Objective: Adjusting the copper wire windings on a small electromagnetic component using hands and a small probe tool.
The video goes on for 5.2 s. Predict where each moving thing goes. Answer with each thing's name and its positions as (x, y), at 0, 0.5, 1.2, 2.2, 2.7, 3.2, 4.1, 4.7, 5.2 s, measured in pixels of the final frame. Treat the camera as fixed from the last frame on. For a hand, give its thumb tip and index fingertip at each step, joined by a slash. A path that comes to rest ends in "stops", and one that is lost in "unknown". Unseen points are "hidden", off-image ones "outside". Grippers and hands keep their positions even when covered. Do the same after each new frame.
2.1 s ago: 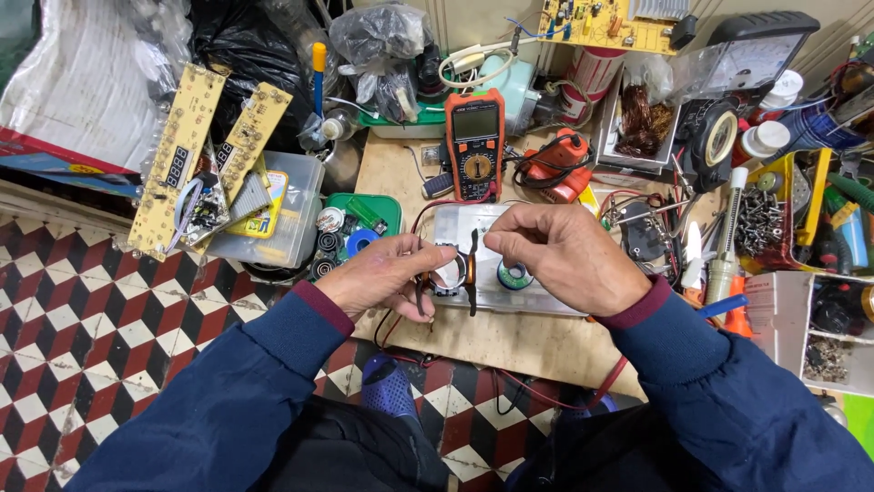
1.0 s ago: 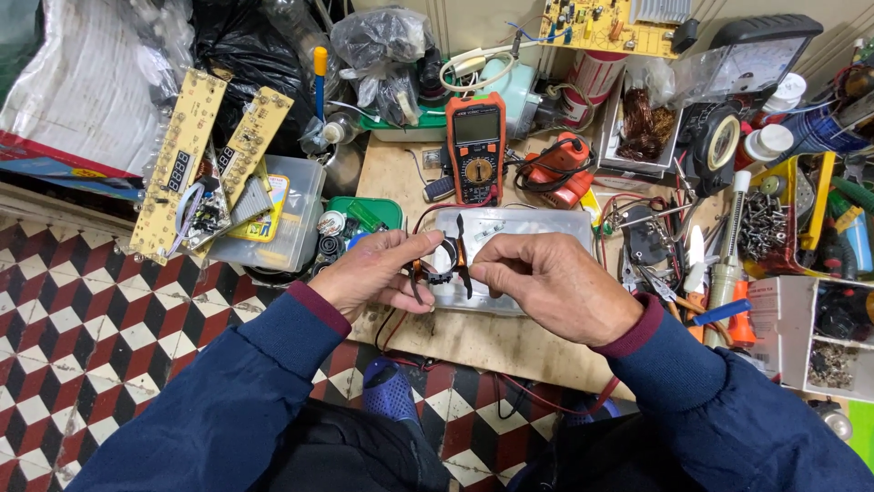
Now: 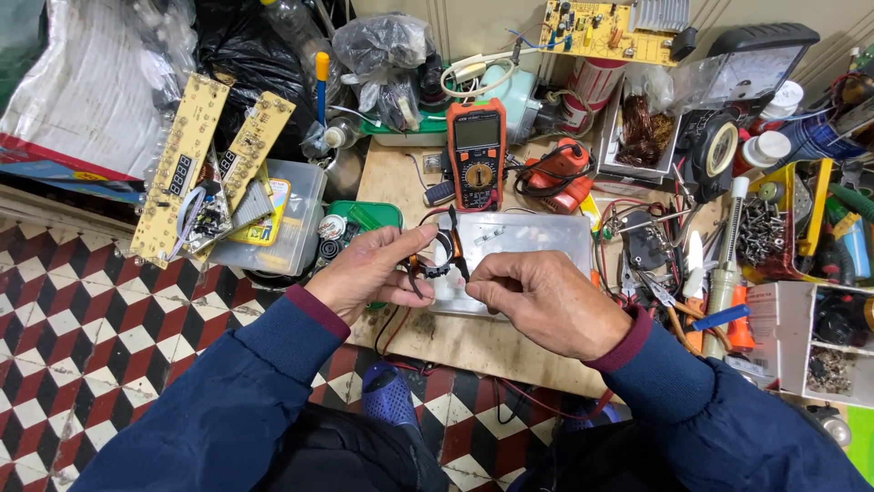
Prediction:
small ring-shaped component with copper coils: (436, 251) (434, 251) (434, 241) (435, 226) (438, 222) (430, 219) stops
left hand: (437, 226)/(429, 250) (435, 226)/(425, 250) (434, 223)/(425, 238) (437, 224)/(423, 219) (442, 226)/(427, 215) (428, 221)/(418, 210) (419, 214)/(420, 215) stops
right hand: (474, 284)/(478, 306) (482, 287)/(486, 312) (488, 280)/(492, 296) (480, 287)/(460, 225) (470, 275)/(462, 224) (490, 269)/(473, 272) (492, 269)/(475, 277) stops

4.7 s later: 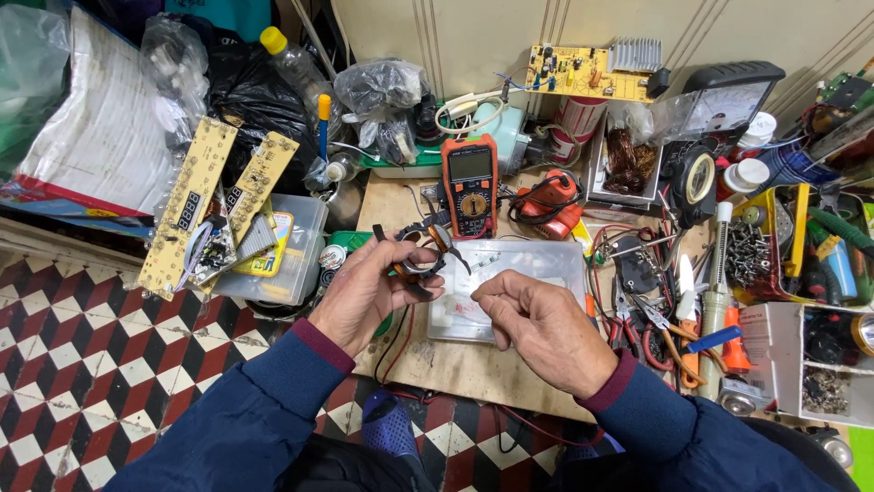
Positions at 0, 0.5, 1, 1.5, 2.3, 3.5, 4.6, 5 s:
small ring-shaped component with copper coils: (421, 251) (424, 253) (431, 261) (427, 259) (449, 331) (433, 284) (443, 326) (434, 319)
left hand: (411, 248)/(419, 245) (413, 248)/(418, 247) (427, 255)/(430, 248) (421, 251)/(422, 245) (448, 307)/(454, 320) (432, 266)/(431, 278) (445, 307)/(451, 314) (434, 306)/(435, 310)
right hand: (487, 299)/(472, 308) (490, 299)/(474, 306) (478, 302)/(463, 308) (477, 306)/(461, 309) (472, 248)/(462, 248) (466, 322)/(480, 350) (478, 280)/(466, 288) (479, 275)/(474, 293)

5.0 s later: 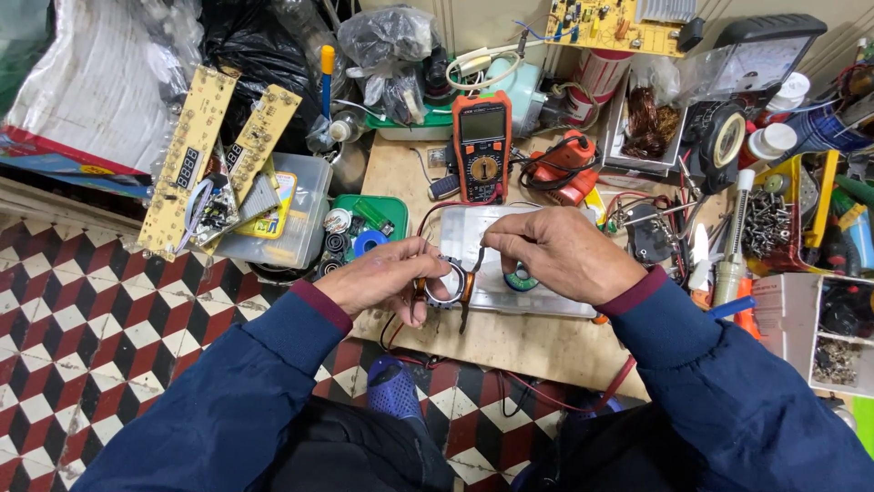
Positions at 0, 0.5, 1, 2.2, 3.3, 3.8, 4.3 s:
small ring-shaped component with copper coils: (445, 283) (438, 259) (432, 236) (459, 286) (438, 257) (436, 255) (433, 251)
left hand: (446, 270)/(446, 274) (438, 246)/(432, 251) (430, 219)/(426, 228) (460, 267)/(465, 273) (438, 237)/(438, 249) (434, 237)/(438, 246) (431, 234)/(438, 240)
right hand: (494, 238)/(488, 257) (481, 266)/(486, 293) (472, 275)/(479, 303) (489, 232)/(476, 241) (466, 282)/(474, 301) (468, 282)/(481, 304) (473, 294)/(493, 320)

